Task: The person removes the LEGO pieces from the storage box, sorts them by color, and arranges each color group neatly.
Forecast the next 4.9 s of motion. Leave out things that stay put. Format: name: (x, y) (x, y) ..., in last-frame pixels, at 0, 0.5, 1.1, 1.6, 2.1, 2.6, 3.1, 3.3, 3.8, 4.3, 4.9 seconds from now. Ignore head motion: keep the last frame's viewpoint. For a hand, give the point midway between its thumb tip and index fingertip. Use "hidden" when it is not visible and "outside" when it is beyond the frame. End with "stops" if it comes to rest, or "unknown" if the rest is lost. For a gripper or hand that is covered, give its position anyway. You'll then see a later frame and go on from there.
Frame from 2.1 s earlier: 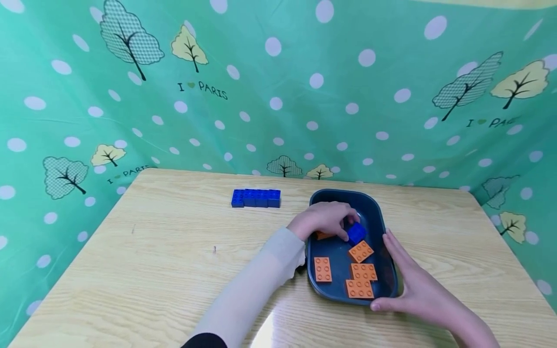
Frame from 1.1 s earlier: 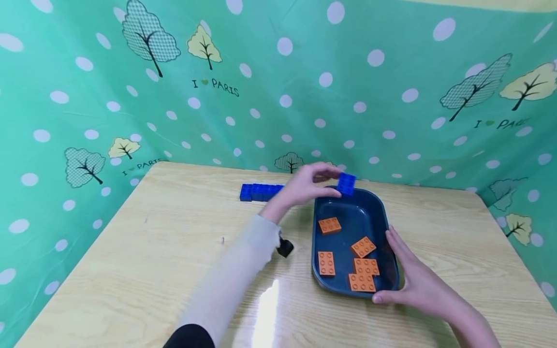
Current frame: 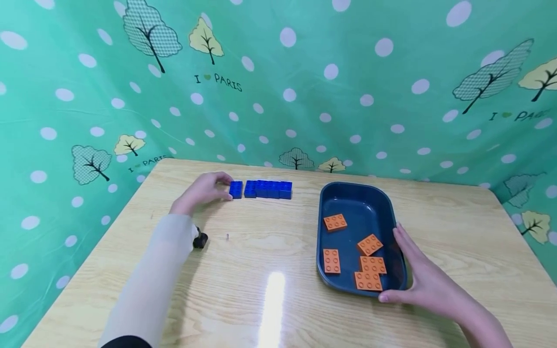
orange 2x3 LEGO brick: (370, 245) (370, 245) (370, 245) (370, 245) (370, 245) (370, 245) (372, 246) (372, 247) (370, 248) (376, 246) (364, 215)
left hand: (228, 189) (232, 188) (247, 173) (296, 177) (350, 206) (380, 241) (375, 249) (373, 250) (370, 248) (376, 242) (357, 212)

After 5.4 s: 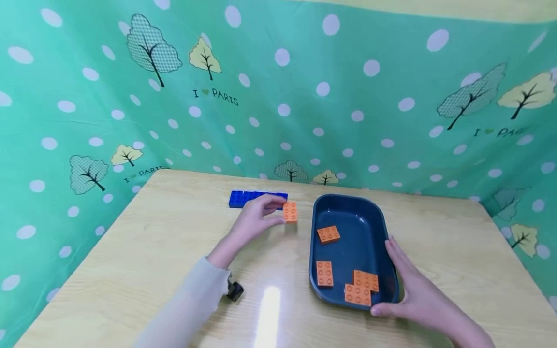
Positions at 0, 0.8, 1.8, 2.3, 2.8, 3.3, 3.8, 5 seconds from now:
orange 2x3 LEGO brick: (290, 212) (281, 220) stops
orange 2x3 LEGO brick: (366, 280) (366, 280) (366, 280) (366, 280) (363, 277) (360, 279) (360, 262) (264, 220)
left hand: (283, 211) (274, 219) (338, 239) (368, 265) (361, 275) (360, 279) (358, 262) (260, 221)

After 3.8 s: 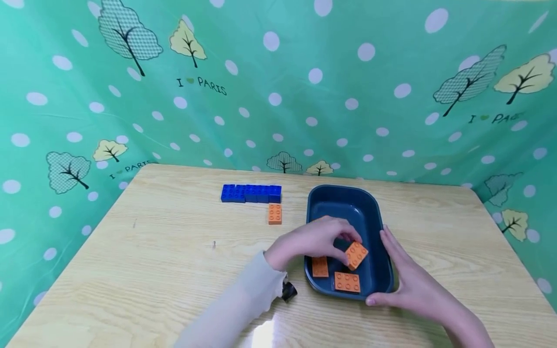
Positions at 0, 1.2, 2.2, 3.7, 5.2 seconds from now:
orange 2x3 LEGO brick: (356, 255) (257, 215) (262, 213) stops
orange 2x3 LEGO brick: (347, 282) (347, 282) (347, 282) (356, 283) (261, 199)
left hand: (354, 256) (253, 216) (258, 207) (357, 283) (256, 200)

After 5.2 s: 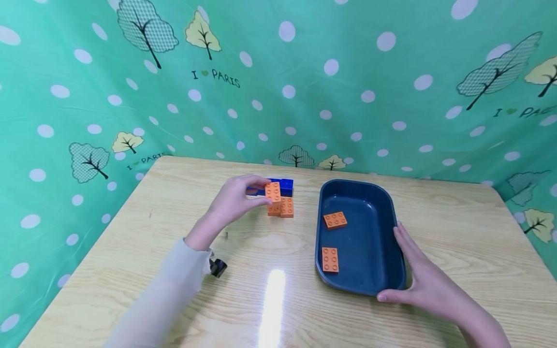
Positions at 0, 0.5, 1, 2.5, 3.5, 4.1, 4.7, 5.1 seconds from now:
orange 2x3 LEGO brick: (273, 192) (258, 201) (261, 204) stops
orange 2x3 LEGO brick: (330, 259) (330, 259) (330, 259) (330, 259) (346, 264) (360, 252) (285, 208) (246, 204)
left hand: (268, 193) (251, 200) (256, 202) (342, 224) (355, 253) (356, 253) (279, 207) (238, 204)

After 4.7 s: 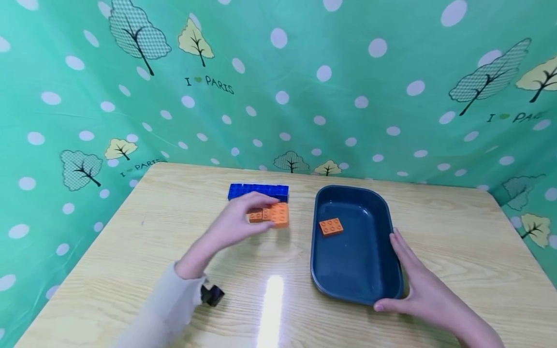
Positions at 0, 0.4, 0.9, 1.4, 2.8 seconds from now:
orange 2x3 LEGO brick: (279, 215) (240, 210) (241, 214) stops
orange 2x3 LEGO brick: (331, 227) (331, 227) (331, 227) (331, 227) (345, 245)
left hand: (273, 214) (232, 210) (234, 214) (239, 208) (342, 242)

